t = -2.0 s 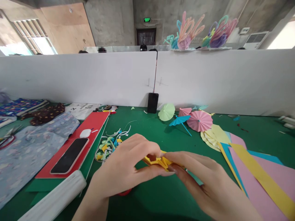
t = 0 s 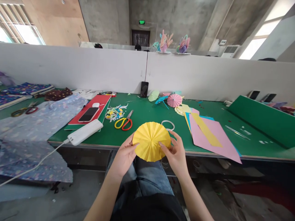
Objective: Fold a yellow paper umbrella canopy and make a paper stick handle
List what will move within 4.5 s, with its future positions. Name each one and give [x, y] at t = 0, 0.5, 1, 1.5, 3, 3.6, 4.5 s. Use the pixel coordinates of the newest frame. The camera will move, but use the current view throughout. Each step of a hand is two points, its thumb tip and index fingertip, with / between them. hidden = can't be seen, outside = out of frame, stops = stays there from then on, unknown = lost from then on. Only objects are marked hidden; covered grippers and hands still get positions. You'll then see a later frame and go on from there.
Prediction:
yellow pleated paper canopy: [152, 142] [153, 144] [151, 144] [147, 143] [147, 142] [146, 144] [149, 138]
left hand: [139, 142]/[139, 129] [137, 140]/[141, 131] [131, 137]/[138, 130] [132, 141]/[133, 133] [127, 147]/[128, 140] [129, 148]/[132, 145] [134, 141]/[138, 137]
right hand: [162, 143]/[169, 131] [164, 144]/[170, 132] [163, 145]/[169, 134] [160, 149]/[164, 135] [164, 153]/[167, 138] [156, 150]/[158, 142] [153, 140]/[154, 135]

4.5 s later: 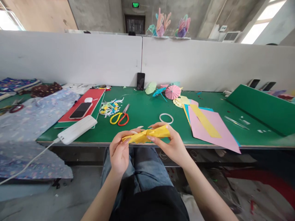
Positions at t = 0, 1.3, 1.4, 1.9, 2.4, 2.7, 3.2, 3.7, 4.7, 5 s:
yellow pleated paper canopy: [146, 135] [141, 105] [140, 105] [141, 112] [142, 114] [142, 114] [141, 114] [142, 117] stops
left hand: [128, 140]/[132, 135] [123, 102]/[128, 104] [129, 101]/[134, 102] [138, 107]/[139, 106] [139, 107]/[139, 107] [139, 109]/[140, 107] [139, 108]/[140, 106] [140, 107]/[140, 107] [137, 108]/[138, 109] [139, 107]/[136, 113]
right hand: [150, 137]/[151, 131] [149, 99]/[145, 98] [149, 104]/[144, 97] [148, 108]/[143, 103] [146, 114]/[144, 108] [145, 112]/[144, 108] [146, 111]/[144, 109] [148, 118]/[146, 117] [149, 116]/[144, 116] [147, 114]/[146, 119]

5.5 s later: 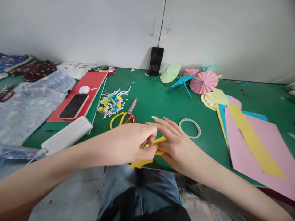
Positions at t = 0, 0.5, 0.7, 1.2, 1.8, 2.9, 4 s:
yellow pleated paper canopy: [153, 149] [156, 140] [157, 136] [130, 147] hidden [161, 138] [158, 183]
left hand: [154, 146]/[145, 147] [151, 152]/[162, 141] [155, 154]/[167, 143] [153, 155]/[165, 143] [147, 143]/[160, 135] [146, 137]/[150, 133] [164, 161]/[151, 167]
right hand: [159, 145]/[154, 149] [158, 152]/[154, 152] [154, 150]/[150, 146] [155, 153]/[147, 153] [161, 143]/[158, 151] [164, 140]/[164, 138] [179, 172]/[169, 155]

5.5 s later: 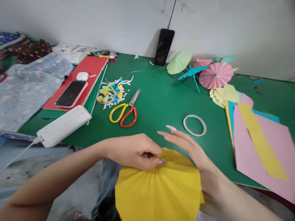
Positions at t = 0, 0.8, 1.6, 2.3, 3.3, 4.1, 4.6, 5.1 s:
yellow pleated paper canopy: [158, 184] [156, 171] [159, 161] [162, 168] [165, 173] [166, 173] [168, 177] [168, 179]
left hand: [161, 163]/[145, 159] [157, 148]/[142, 145] [161, 149]/[154, 154] [152, 171]/[148, 165] [152, 162]/[149, 163] [147, 160]/[147, 163] [149, 168]/[150, 164] [150, 168]/[148, 166]
right hand: [178, 182]/[161, 179] [171, 163]/[154, 156] [174, 157]/[168, 163] [191, 171]/[167, 176] [202, 176]/[172, 167] [199, 171]/[176, 155] [199, 174]/[176, 158] [197, 171]/[176, 157]

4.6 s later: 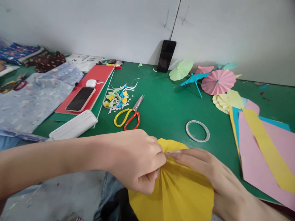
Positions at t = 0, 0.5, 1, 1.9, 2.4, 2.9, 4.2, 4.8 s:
yellow pleated paper canopy: [169, 180] [170, 182] [167, 182] [155, 150] [151, 136] [159, 149] [166, 163] [157, 138]
left hand: [151, 170]/[152, 168] [152, 171]/[150, 169] [149, 171]/[148, 168] [153, 148]/[146, 153] unknown
right hand: [199, 179]/[177, 162] [197, 176]/[176, 161] [185, 182]/[166, 178] [165, 148]/[161, 144] [159, 127]/[153, 127] [169, 147]/[170, 152] [191, 196]/[183, 170] [186, 193]/[168, 149]

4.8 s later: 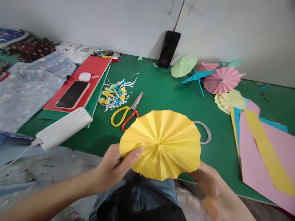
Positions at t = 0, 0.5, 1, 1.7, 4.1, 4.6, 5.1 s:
yellow pleated paper canopy: [160, 144] [161, 145] [169, 141] [189, 153] [136, 145] [135, 146] [173, 117]
left hand: [139, 150]/[137, 164] [144, 153]/[151, 159] [139, 146]/[136, 148] [164, 166]/[162, 177] unknown
right hand: [196, 215]/[172, 157] [180, 153]/[172, 147] [186, 154]/[175, 146] [182, 168]/[189, 154] [156, 144]/[153, 161] [151, 138]/[147, 151] [186, 120]/[181, 135]

